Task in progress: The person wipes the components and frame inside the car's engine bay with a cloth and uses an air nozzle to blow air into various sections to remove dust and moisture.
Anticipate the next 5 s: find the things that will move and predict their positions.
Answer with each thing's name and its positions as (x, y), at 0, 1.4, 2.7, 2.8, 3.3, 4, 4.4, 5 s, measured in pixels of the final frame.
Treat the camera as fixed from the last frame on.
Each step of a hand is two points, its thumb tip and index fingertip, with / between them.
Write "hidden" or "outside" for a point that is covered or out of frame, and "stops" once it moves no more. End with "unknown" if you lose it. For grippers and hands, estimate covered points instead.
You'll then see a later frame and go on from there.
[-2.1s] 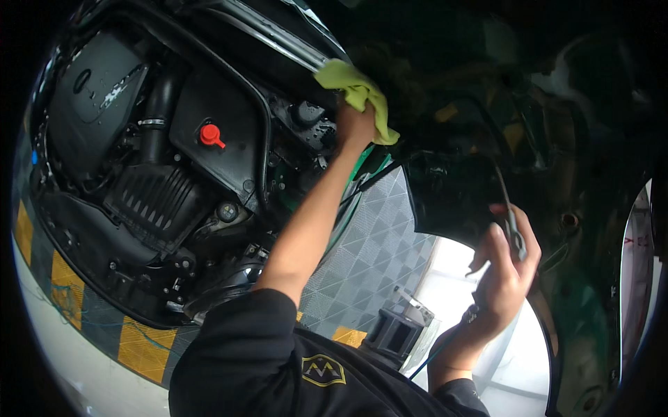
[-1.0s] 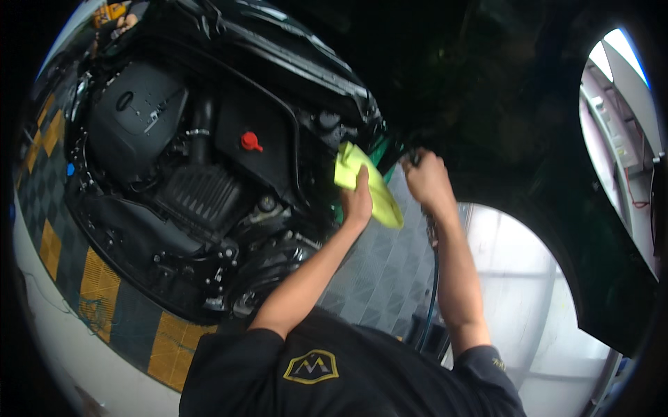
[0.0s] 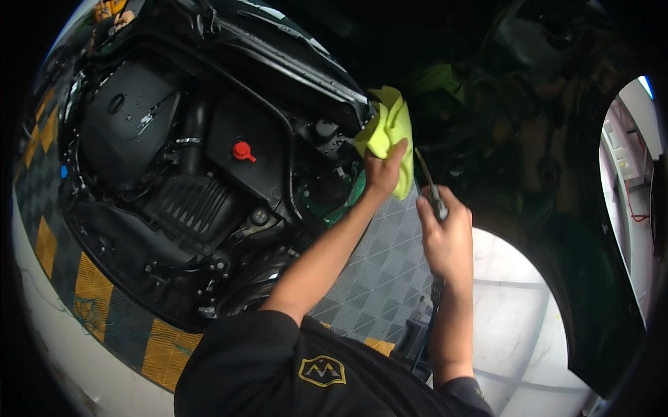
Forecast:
yellow-green microfiber cloth: (389, 130) (373, 113) (334, 115) (354, 56) (333, 108) (401, 175) (390, 177) (384, 199)
air blow gun with teal hose: (438, 204) (434, 109) (394, 113) (424, 155) (461, 202) (466, 237) (459, 244) (471, 243)
left hand: (405, 142)/(400, 132) (405, 123)/(399, 111) (348, 114)/(346, 106) (372, 69)/(346, 47) (343, 112)/(335, 100) (407, 185)/(393, 170) (392, 192)/(389, 182) (401, 211)/(396, 199)
right hand: (424, 201)/(427, 201) (409, 100)/(405, 95) (374, 108)/(372, 102) (403, 147)/(402, 139) (452, 191)/(447, 186) (454, 228)/(451, 221) (446, 237)/(445, 229) (461, 234)/(458, 228)

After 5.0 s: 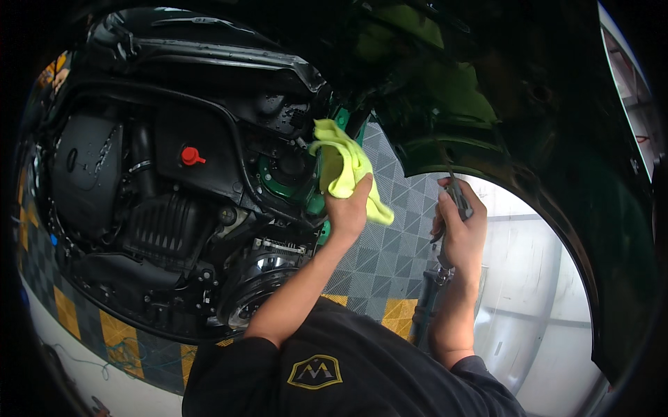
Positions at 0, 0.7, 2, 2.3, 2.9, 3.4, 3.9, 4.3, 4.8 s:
yellow-green microfiber cloth: (348, 167) (347, 116) (383, 116) (359, 114) (424, 103) (556, 78) (385, 172) (353, 218) (301, 151)
air blow gun with teal hose: (458, 200) (461, 193) (506, 231) (508, 236) (516, 287) (514, 351) (492, 333) (440, 198) (362, 139)
left hand: (369, 176)/(362, 164) (367, 110)/(363, 105) (357, 107)/(370, 95) (304, 116)/(333, 84) (442, 135)/(450, 125) (572, 168)/(577, 142) (378, 195)/(370, 181) (355, 198)/(355, 191) (317, 150)/(318, 143)
right hand: (443, 192)/(439, 184) (441, 188)/(441, 181) (487, 220)/(481, 198) (491, 229)/(485, 204) (501, 283)/(499, 252) (503, 343)/(513, 317) (480, 325)/(484, 307) (419, 193)/(419, 183) (351, 145)/(363, 137)

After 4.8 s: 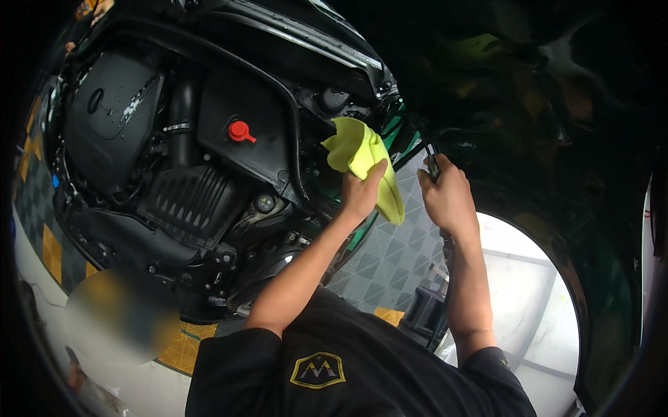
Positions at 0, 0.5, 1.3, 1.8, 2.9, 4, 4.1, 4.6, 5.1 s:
yellow-green microfiber cloth: (365, 160) (386, 138) (361, 126) (377, 147) (289, 276) (301, 262) (304, 266) (307, 267) (307, 259)
air blow gun with teal hose: (433, 168) (430, 155) (431, 179) (412, 162) (421, 159) (364, 257) (365, 251) (368, 234) (377, 225)
left hand: (384, 163)/(383, 156) (398, 146)/(395, 135) (364, 111)/(361, 103) (387, 127)/(381, 120) (295, 261)/(287, 262) (299, 251)/(298, 248) (304, 253)/(303, 250) (309, 254)/(308, 252) (308, 248)/(309, 242)
right hand: (424, 172)/(432, 165) (412, 161)/(420, 157) (428, 177)/(427, 167) (411, 163)/(407, 162) (417, 156)/(417, 151) (363, 265)/(368, 257) (365, 259)/(369, 251) (369, 244)/(371, 237) (378, 235)/(382, 225)

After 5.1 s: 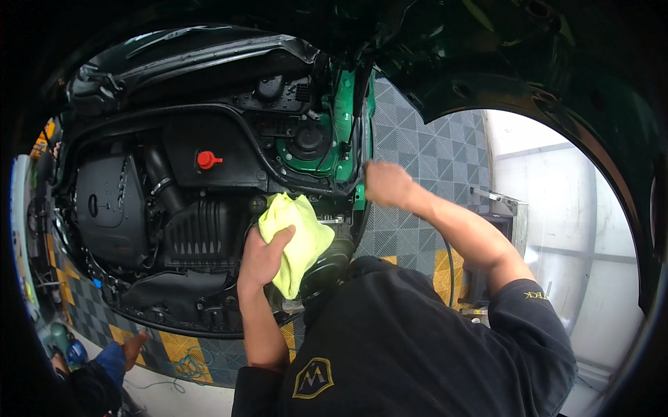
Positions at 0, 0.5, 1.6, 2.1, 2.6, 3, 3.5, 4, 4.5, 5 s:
yellow-green microfiber cloth: (297, 237) (292, 193) (268, 215) (302, 211) (253, 240) (240, 249) (247, 257) (240, 262) (212, 229) (220, 266)
air blow gun with teal hose: (368, 175) (350, 161) (361, 125) (414, 117) (373, 159) (342, 200) (346, 161) (341, 168) (192, 78) (208, 45)
left hand: (291, 226)/(294, 221) (286, 200)/(287, 180) (263, 215)/(266, 195) (292, 209)/(295, 186) (235, 253)/(228, 228) (232, 250)/(220, 233) (237, 264)/(226, 244) (232, 273)/(219, 254) (205, 243)/(193, 225) (218, 281)/(209, 266)
right hand: (373, 184)/(375, 172) (355, 175)/(357, 166) (353, 126)/(359, 122) (400, 117)/(400, 126) (367, 168)/(374, 175) (337, 208)/(343, 198) (337, 170)/(342, 176) (334, 178)/(344, 178) (165, 92)/(192, 96) (151, 82)/(166, 79)

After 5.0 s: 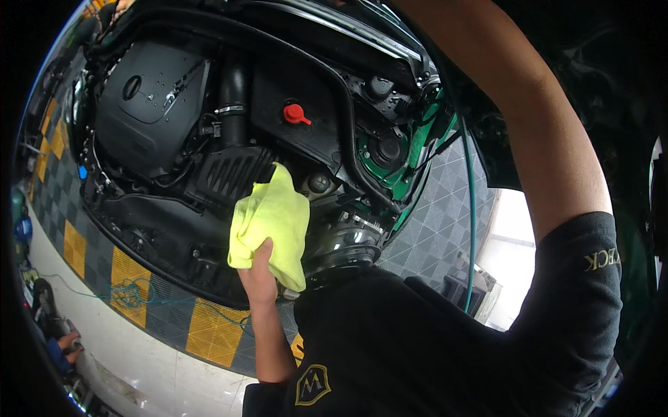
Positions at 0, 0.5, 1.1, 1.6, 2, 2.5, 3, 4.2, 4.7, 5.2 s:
yellow-green microfiber cloth: (271, 224) (274, 203) (266, 205) (262, 211) (271, 210) (266, 203) (239, 211) (235, 214) (231, 218) (204, 187)
air blow gun with teal hose: (388, 22) (384, 10) (409, 35) (428, 59) (427, 70) (381, 25) hidden (434, 70) (327, 13) (325, 13)
left hand: (265, 239)/(254, 218) (268, 222)/(260, 198) (258, 224)/(253, 199) (257, 224)/(250, 203) (264, 224)/(259, 202) (264, 221)/(254, 195) (232, 233)/(223, 210) (214, 234)/(213, 211) (205, 249)/(197, 231) (169, 208)/(170, 192)
right hand: (292, 7)/(306, 14) (353, 14)/(366, 20) (382, 22)/(390, 34) (404, 44)/(412, 58) (415, 68)/(421, 67) (342, 2)/(354, 9) (274, 8)/(284, 12) (410, 67)/(416, 66) outside/(298, 7) outside/(332, 5)

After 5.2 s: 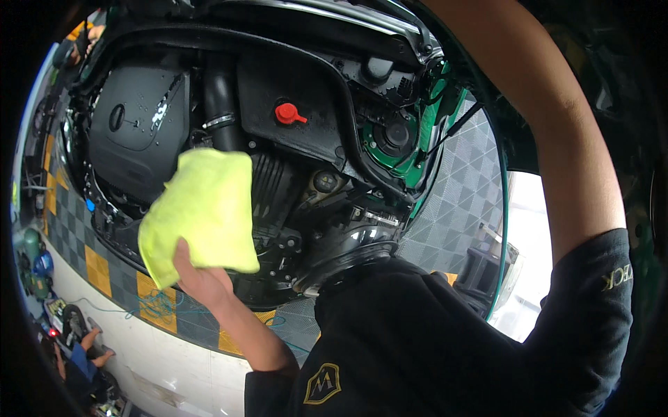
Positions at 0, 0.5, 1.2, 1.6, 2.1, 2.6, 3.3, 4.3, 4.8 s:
yellow-green microfiber cloth: (204, 216) (188, 232) (193, 219) (213, 237) (319, 20) (371, 75) (381, 65) (381, 58) (399, 72)
air blow gun with teal hose: (297, 2) (292, 2) (371, 29) (362, 26) (426, 46) (468, 76) (471, 134) (479, 166) (459, 134)
left hand: (172, 246)/(171, 226) (159, 262)/(158, 239) (169, 244)/(169, 219) (193, 259)/(189, 234) (353, 46)/(344, 31) (386, 86)/(381, 78) (384, 80)/(393, 68) (372, 51)/(367, 45) (408, 90)/(407, 85)
right hand: outside (247, 4)/(261, 8) (325, 30)/(337, 37) (323, 23)/(331, 26) (407, 48)/(430, 71) (456, 78)/(459, 91) (460, 138)/(455, 142) (465, 163)/(462, 166) (452, 133)/(452, 134)

